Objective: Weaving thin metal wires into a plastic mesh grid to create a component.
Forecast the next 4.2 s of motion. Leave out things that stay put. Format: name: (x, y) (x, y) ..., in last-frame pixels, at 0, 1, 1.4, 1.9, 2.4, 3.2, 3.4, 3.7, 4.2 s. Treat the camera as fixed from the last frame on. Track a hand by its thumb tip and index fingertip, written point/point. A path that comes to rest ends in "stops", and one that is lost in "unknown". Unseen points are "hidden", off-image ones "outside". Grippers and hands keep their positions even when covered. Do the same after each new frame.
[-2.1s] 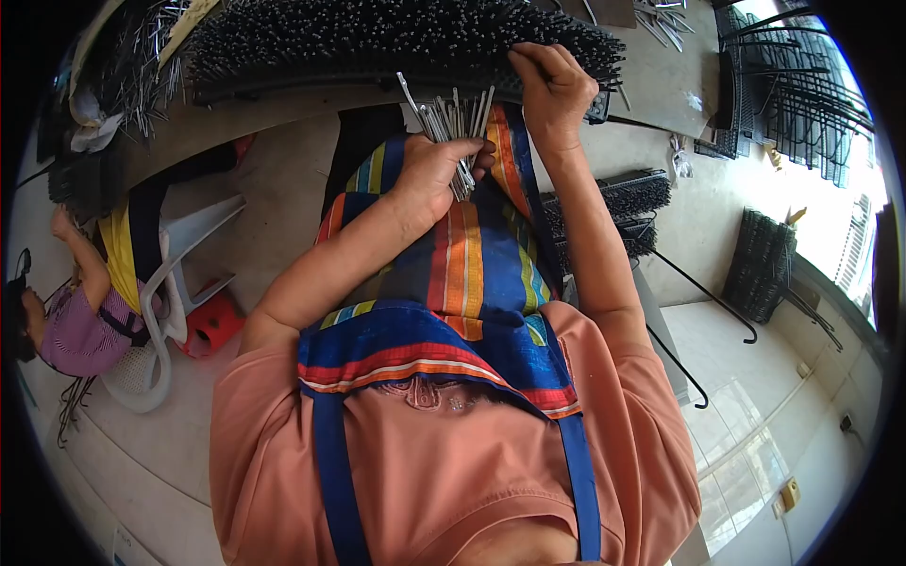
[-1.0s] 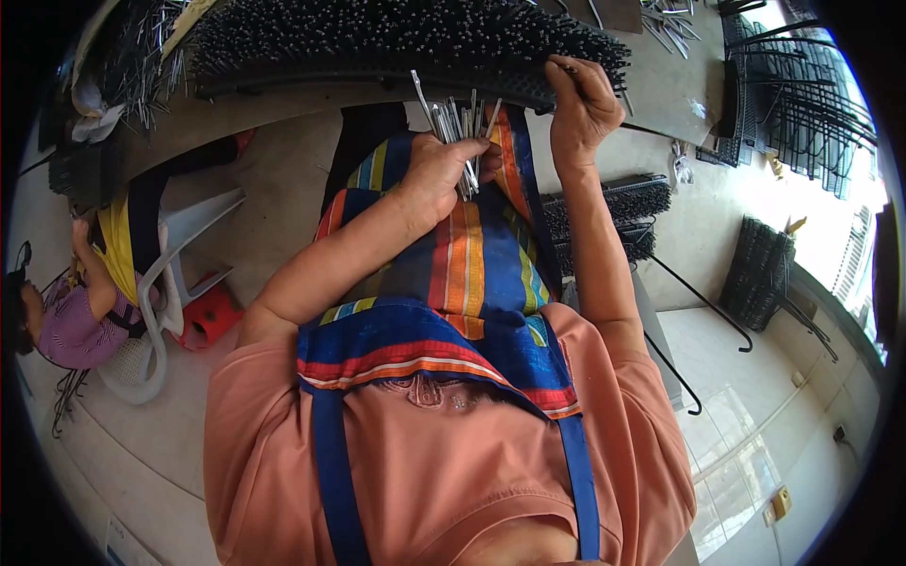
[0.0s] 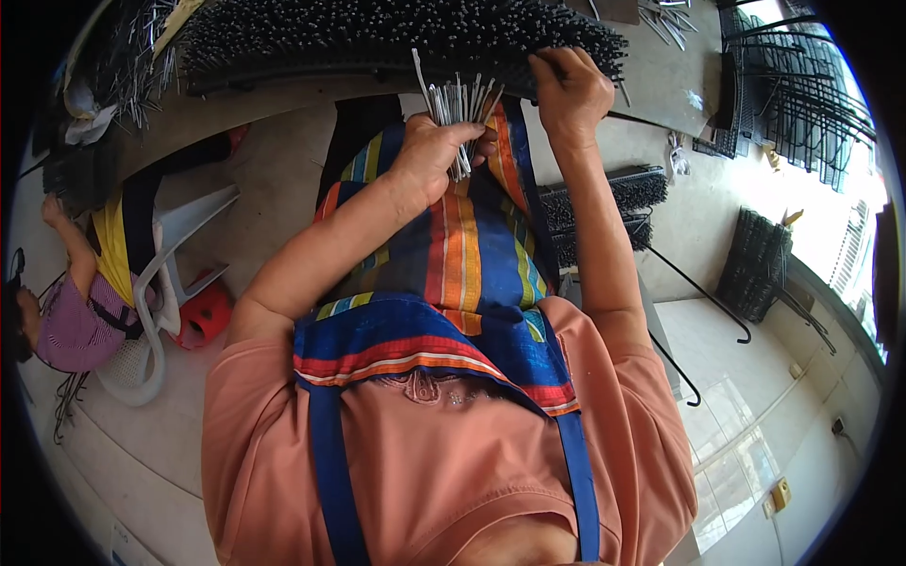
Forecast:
bundle of thin metal wires: (457, 116) (477, 134) (466, 130) (472, 131) (472, 136) (472, 148) (473, 142) stops
left hand: (480, 129)/(484, 124) (499, 148)/(503, 139) (490, 144)/(495, 136) (496, 139)/(501, 132) (496, 152)/(502, 142) (494, 168)/(499, 161) (493, 162)/(498, 153) (494, 151)/(503, 142) (494, 153)/(502, 136)
right hand: (538, 58)/(545, 55) (534, 113)/(532, 119) (589, 70)/(592, 66) (561, 67)/(565, 60) (558, 101)/(559, 102) (584, 76)/(588, 74) (578, 74)/(585, 69) (577, 68)/(578, 60) (517, 117)/(516, 116)

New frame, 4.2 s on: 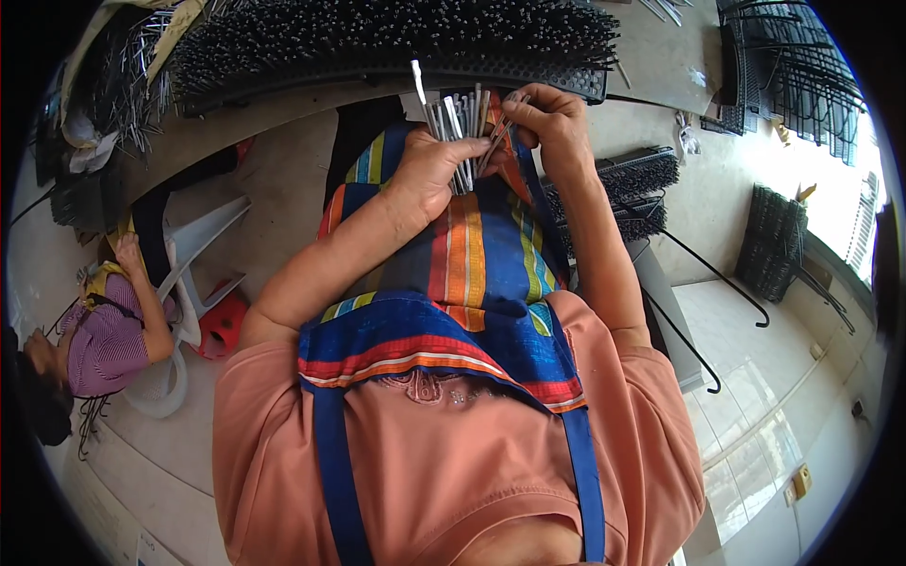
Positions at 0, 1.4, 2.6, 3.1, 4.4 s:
left hand: (485, 144)/(492, 126) (467, 141)/(475, 136) (470, 136)/(478, 126) (476, 129)/(482, 114) (482, 142)/(489, 133)
right hand: (505, 105)/(504, 104) (551, 58)/(553, 56) (520, 43)/(515, 33) (507, 54)/(495, 45) (554, 51)/(557, 46)

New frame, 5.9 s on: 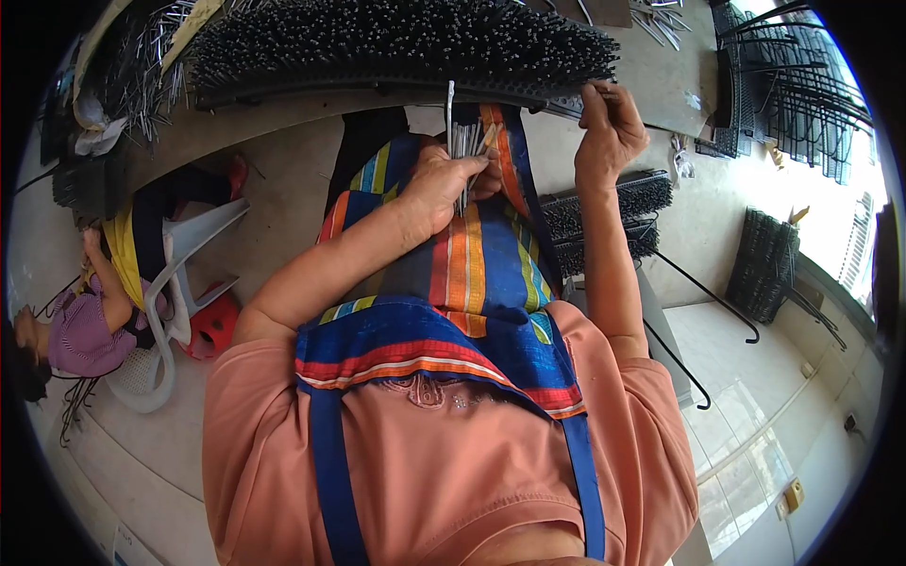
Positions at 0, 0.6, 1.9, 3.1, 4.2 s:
left hand: (484, 160)/(496, 157) (484, 172)/(491, 168) (485, 148)/(493, 138) (469, 155)/(478, 151) (473, 156)/(484, 149)
right hand: (584, 88)/(587, 85) (564, 80)/(569, 75) (545, 94)/(546, 76) (516, 98)/(515, 89) (543, 80)/(545, 75)

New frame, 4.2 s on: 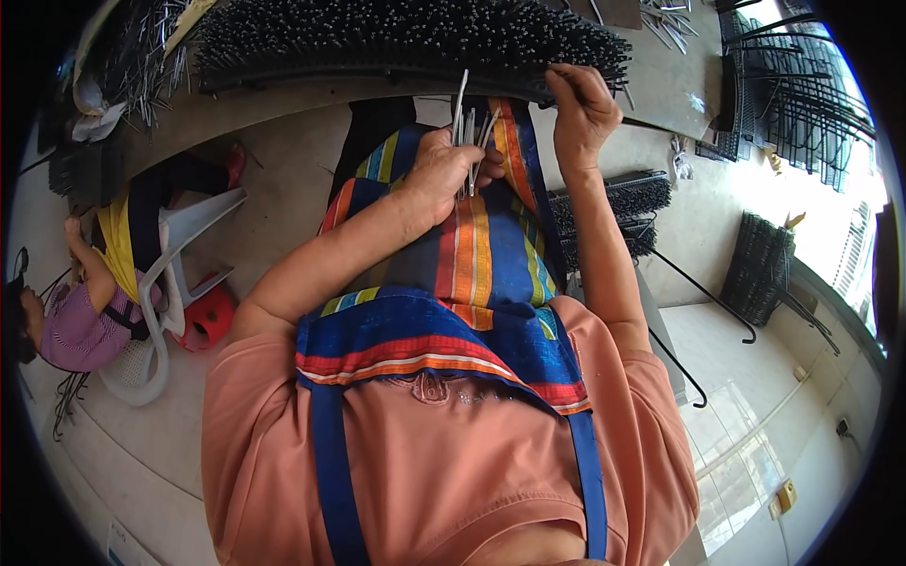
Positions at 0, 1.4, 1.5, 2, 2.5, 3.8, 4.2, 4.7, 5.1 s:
bundle of thin metal wires: (470, 137) (474, 156) (478, 167) (488, 145) (492, 140) (497, 145) (512, 149) (519, 131) (523, 122)
left hand: (482, 148)/(493, 142) (481, 170)/(494, 165) (481, 183)/(495, 179) (496, 163)/(509, 165) (502, 159)/(516, 158) (508, 159)/(520, 160) (523, 165)/(538, 162) (532, 149)/(543, 143) (537, 136)/(548, 131)
right hand: (555, 75)/(558, 70) (576, 74)/(581, 72) (571, 77)/(576, 74) (571, 77)/(578, 73) (569, 91)/(576, 85) (573, 75)/(572, 61) (560, 102)/(558, 90) (617, 80)/(617, 85) (579, 83)/(582, 67)

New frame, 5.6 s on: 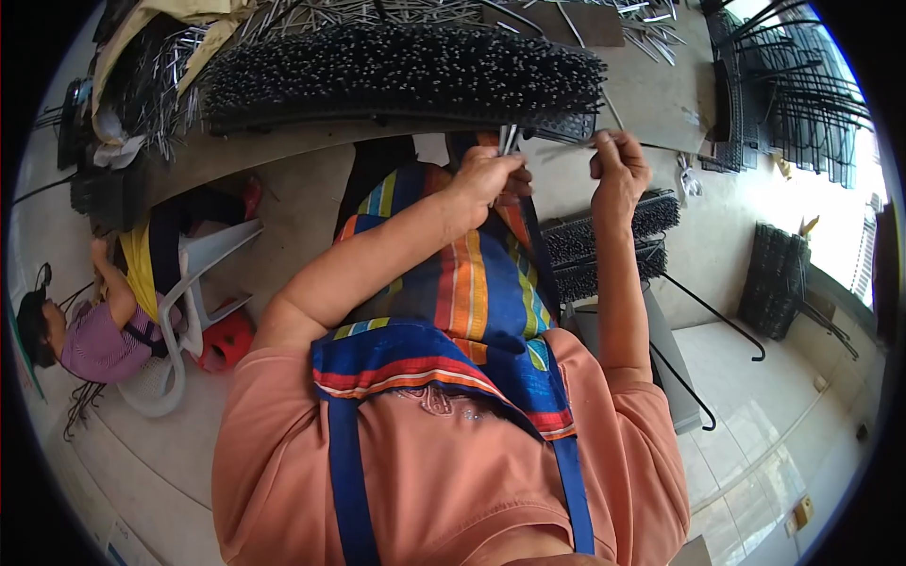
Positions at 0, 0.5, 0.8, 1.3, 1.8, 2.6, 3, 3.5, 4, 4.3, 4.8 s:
bundle of thin metal wires: (508, 144) (520, 155) (516, 171) (514, 167) (514, 168) (518, 157) (528, 162) (538, 173) (530, 187) (540, 182) hidden
left hand: (520, 159)/(528, 164) (522, 172)/(533, 173) (520, 183)/(535, 181) (521, 178)/(532, 175) (522, 177)/(533, 174) (525, 170)/(534, 170) (528, 176)/(538, 174) (543, 168)/(550, 171) (539, 184)/(547, 183) (547, 184)/(556, 183) (519, 178)/(525, 180)
right hand: (595, 135)/(593, 137) (605, 108)/(607, 106) (597, 109)/(600, 105) (581, 109)/(584, 98) (591, 111)/(595, 106) (627, 120)/(630, 123) (599, 115)/(604, 113) (567, 142)/(567, 140) (619, 117)/(622, 117) (598, 132)/(604, 123) (596, 108)/(599, 108)

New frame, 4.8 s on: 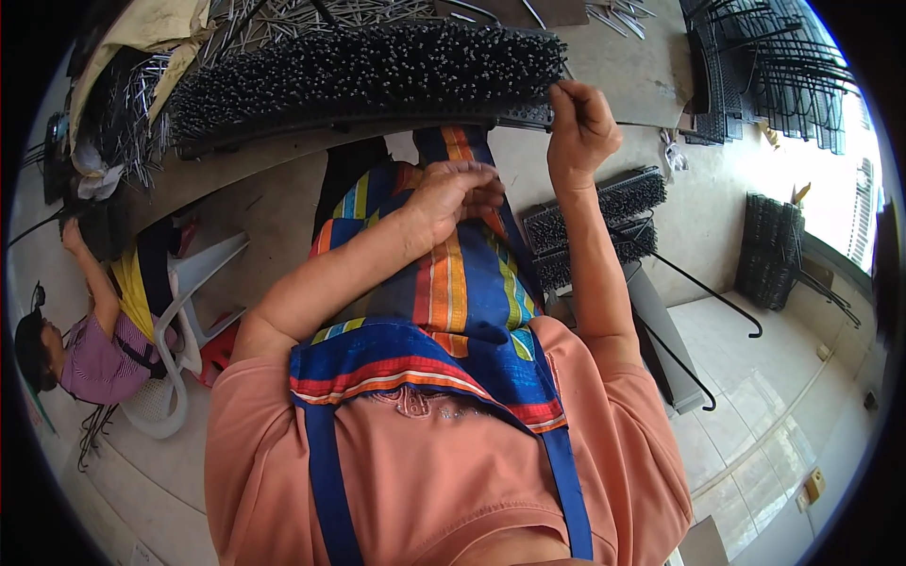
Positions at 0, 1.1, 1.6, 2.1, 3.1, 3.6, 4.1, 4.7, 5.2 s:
bundle of thin metal wires: hidden hidden hidden hidden outside outside outside (247, 65) (434, 212)
left hand: (487, 169)/(494, 170) (317, 139)/(327, 122) (197, 23)/(196, 8) outside outside outside outside (276, 68)/(284, 28) (449, 243)/(460, 219)
right hand: (559, 89)/(561, 89) (532, 77)/(535, 75) (512, 111)/(514, 96) (485, 191)/(486, 184) (511, 68)/(515, 61) outside outside (378, 36)/outside (449, 189)/(431, 168)

